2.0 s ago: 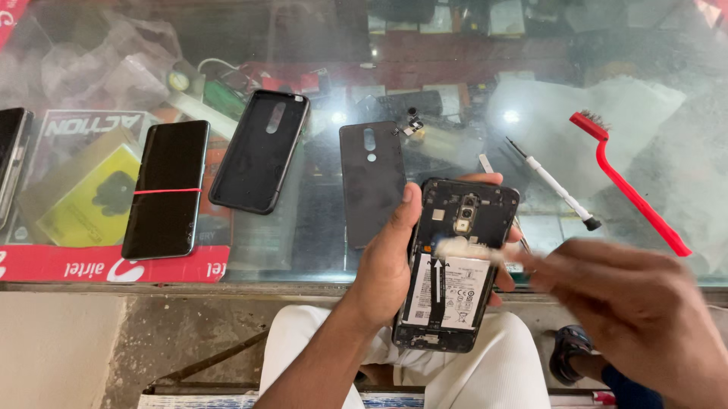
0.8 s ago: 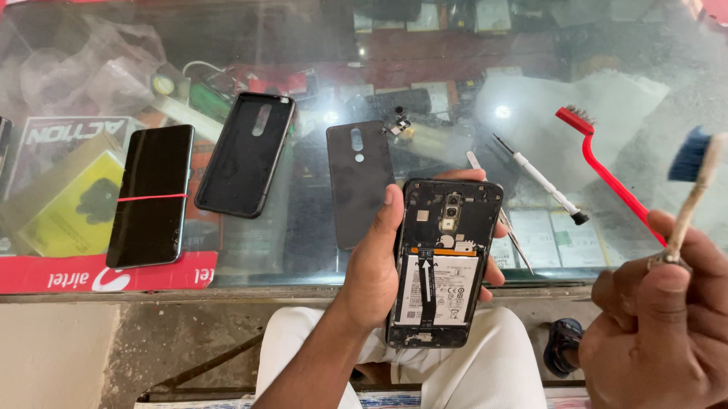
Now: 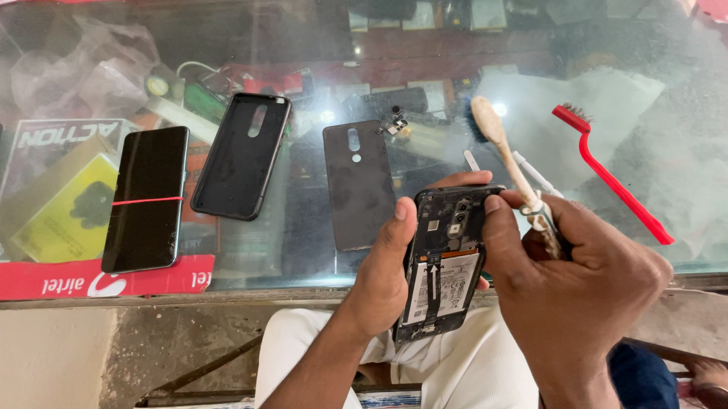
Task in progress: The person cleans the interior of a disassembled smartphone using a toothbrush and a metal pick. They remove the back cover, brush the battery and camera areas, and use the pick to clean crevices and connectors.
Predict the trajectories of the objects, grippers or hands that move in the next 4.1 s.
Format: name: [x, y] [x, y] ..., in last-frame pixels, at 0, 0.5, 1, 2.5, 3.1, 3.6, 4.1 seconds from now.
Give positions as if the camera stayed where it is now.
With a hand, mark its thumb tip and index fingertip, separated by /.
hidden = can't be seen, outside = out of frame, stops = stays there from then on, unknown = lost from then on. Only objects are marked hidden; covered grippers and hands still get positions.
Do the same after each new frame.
opened smartphone with exposed battery: [447, 261] [447, 263] [444, 256] [433, 226] [430, 223] [440, 217] [443, 219]
white toothbrush with blue bristles: [532, 204] [498, 186] [558, 195] [669, 141] [626, 130] [627, 125] [634, 129]
left hand: [398, 199]/[480, 181] [410, 203]/[483, 186] [392, 193]/[470, 171] [380, 149]/[479, 168] [384, 142]/[479, 172] [395, 136]/[477, 165] [399, 130]/[492, 178]
right hand: [504, 193]/[525, 183] [502, 205]/[518, 203] [521, 197]/[523, 196] [635, 154]/[616, 166] [604, 148]/[583, 161] [606, 142]/[589, 153] [613, 146]/[596, 157]

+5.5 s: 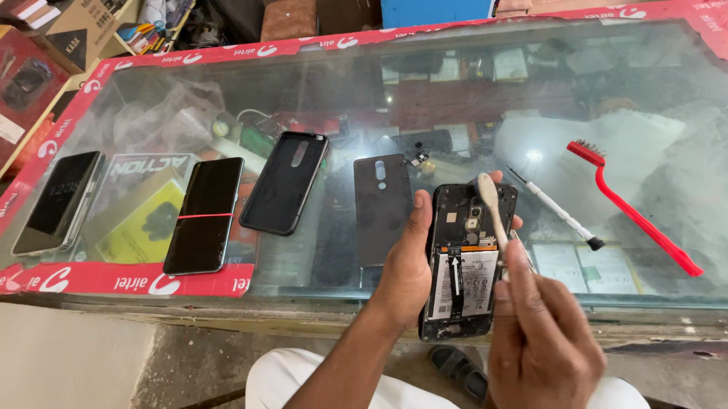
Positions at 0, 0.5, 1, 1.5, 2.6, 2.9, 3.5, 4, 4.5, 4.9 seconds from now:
opened smartphone with exposed battery: [468, 259] [467, 259] [457, 254] [443, 245] [437, 240] [434, 241] [434, 243] [443, 239] stops
white toothbrush with blue bristles: [504, 248] [460, 270] [437, 280] [428, 306] [473, 390] [497, 374] [593, 205] [570, 208] stops
metal tweezers used as a pick: [522, 248] [522, 248] [522, 248] [522, 248] [522, 248] [522, 248] [522, 248] [513, 241] [493, 277] [478, 306]
left hand: [409, 189]/[490, 188] [402, 189]/[483, 186] [395, 184]/[469, 177] [382, 181]/[445, 171] [371, 177]/[430, 168] [369, 175]/[430, 166] [370, 176]/[431, 165] [379, 176]/[439, 166] stops
right hand: [486, 284]/[497, 242] [474, 322]/[476, 288] [450, 343]/[453, 304] [445, 367]/[448, 327] [487, 399]/[498, 371] [498, 397]/[511, 364] [601, 223]/[619, 205] [548, 308]/[539, 288] [581, 348]/[592, 325] [520, 380]/[529, 344]

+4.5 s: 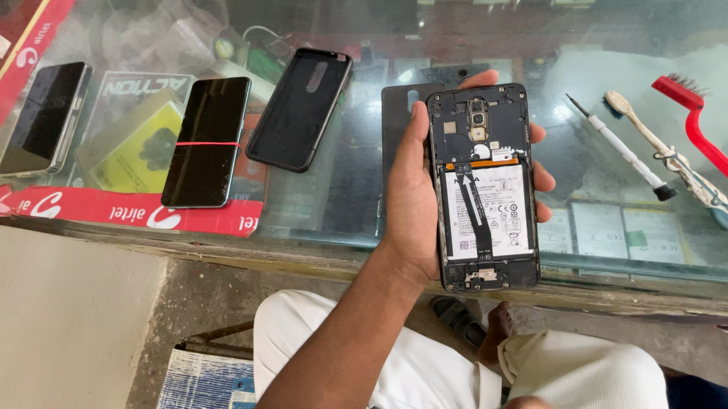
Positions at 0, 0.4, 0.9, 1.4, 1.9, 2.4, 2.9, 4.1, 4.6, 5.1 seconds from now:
metal tweezers used as a pick: [536, 238] [511, 270] [482, 306] [458, 292] [453, 280] [453, 281] [451, 264] [450, 261] [449, 261] [448, 255]
right hand: [620, 318]/[638, 294] [541, 342]/[557, 308] [499, 353]/[513, 314] [476, 348]/[478, 299] [470, 347]/[473, 298] [471, 347]/[472, 297] [458, 326]/[465, 270] [460, 331]/[466, 278] [460, 324]/[463, 272] [458, 320]/[463, 263]

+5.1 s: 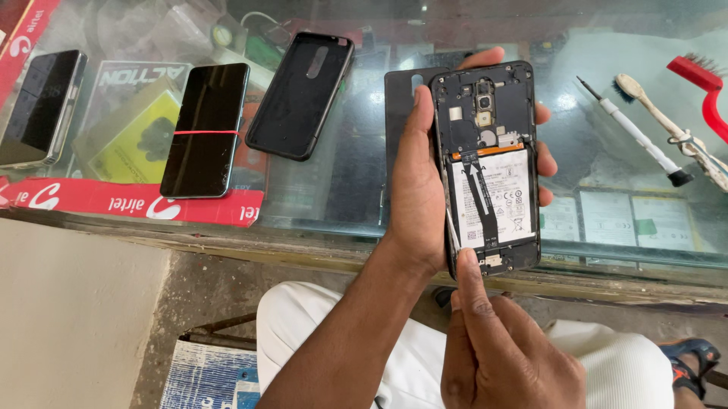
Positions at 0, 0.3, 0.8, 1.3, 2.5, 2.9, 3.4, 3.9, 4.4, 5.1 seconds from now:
opened smartphone with exposed battery: [486, 167] [486, 169] [492, 173] [493, 174] [497, 179] [499, 183] [504, 184] [499, 183] stops
metal tweezers used as a pick: [456, 243] [457, 242] [458, 242] [456, 222] [462, 198] [463, 192] [467, 174] [467, 178] [472, 182] [479, 180]
left hand: [411, 96]/[492, 80] [412, 95]/[492, 83] [423, 94]/[505, 85] [424, 95]/[507, 86] [427, 95]/[509, 91] [430, 95]/[514, 92] [435, 93]/[520, 94] [430, 98]/[515, 91] stops
right hand: [463, 310]/[468, 253] [465, 308]/[468, 256] [466, 301]/[470, 247] [461, 289]/[465, 233] [467, 253]/[473, 210] [462, 253]/[471, 205] [468, 231]/[475, 181] [468, 231]/[473, 186] [475, 241]/[481, 192] [478, 230]/[486, 183]

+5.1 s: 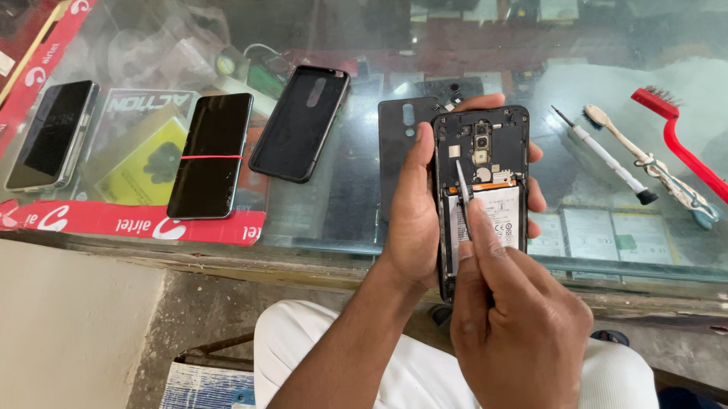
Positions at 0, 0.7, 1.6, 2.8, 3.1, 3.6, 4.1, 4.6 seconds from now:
opened smartphone with exposed battery: [482, 202] [480, 203] [495, 210] [491, 211] [491, 210] [490, 210] [488, 210] [484, 208]
metal tweezers used as a pick: [466, 200] [464, 204] [468, 213] [458, 191] [458, 180] [455, 174] [452, 176] [478, 169]
left hand: [416, 124]/[492, 122] [414, 125]/[492, 121] [423, 127]/[512, 129] [425, 129]/[509, 130] [426, 131]/[509, 128] [423, 131]/[505, 129] stops
right hand: [467, 246]/[473, 203] [479, 249]/[479, 206] [468, 250]/[485, 197] [460, 240]/[466, 190] [460, 233]/[469, 187] [456, 229]/[461, 182] [456, 230]/[462, 183] [474, 221]/[481, 175]

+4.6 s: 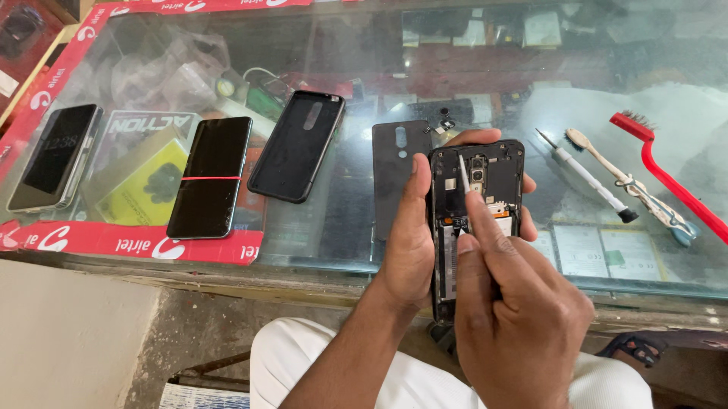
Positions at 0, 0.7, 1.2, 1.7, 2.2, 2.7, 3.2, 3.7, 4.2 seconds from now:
metal tweezers used as a pick: [468, 190] [531, 228] [530, 206] [532, 201] [530, 200] [524, 197] [525, 194] [525, 190] [529, 195]
left hand: [410, 154]/[488, 152] [406, 150]/[492, 148] [410, 152]/[503, 152] [411, 153]/[504, 153] [412, 153]/[502, 156] [411, 157]/[500, 155] [412, 154]/[501, 154] [412, 157]/[499, 156] [403, 152]/[494, 147]
right hand: [466, 240]/[470, 195] [534, 262]/[553, 217] [533, 248]/[551, 204] [534, 242]/[550, 199] [528, 243]/[542, 194] [521, 244]/[539, 196] [522, 243]/[537, 191] [525, 238]/[535, 188] [528, 230]/[549, 187]

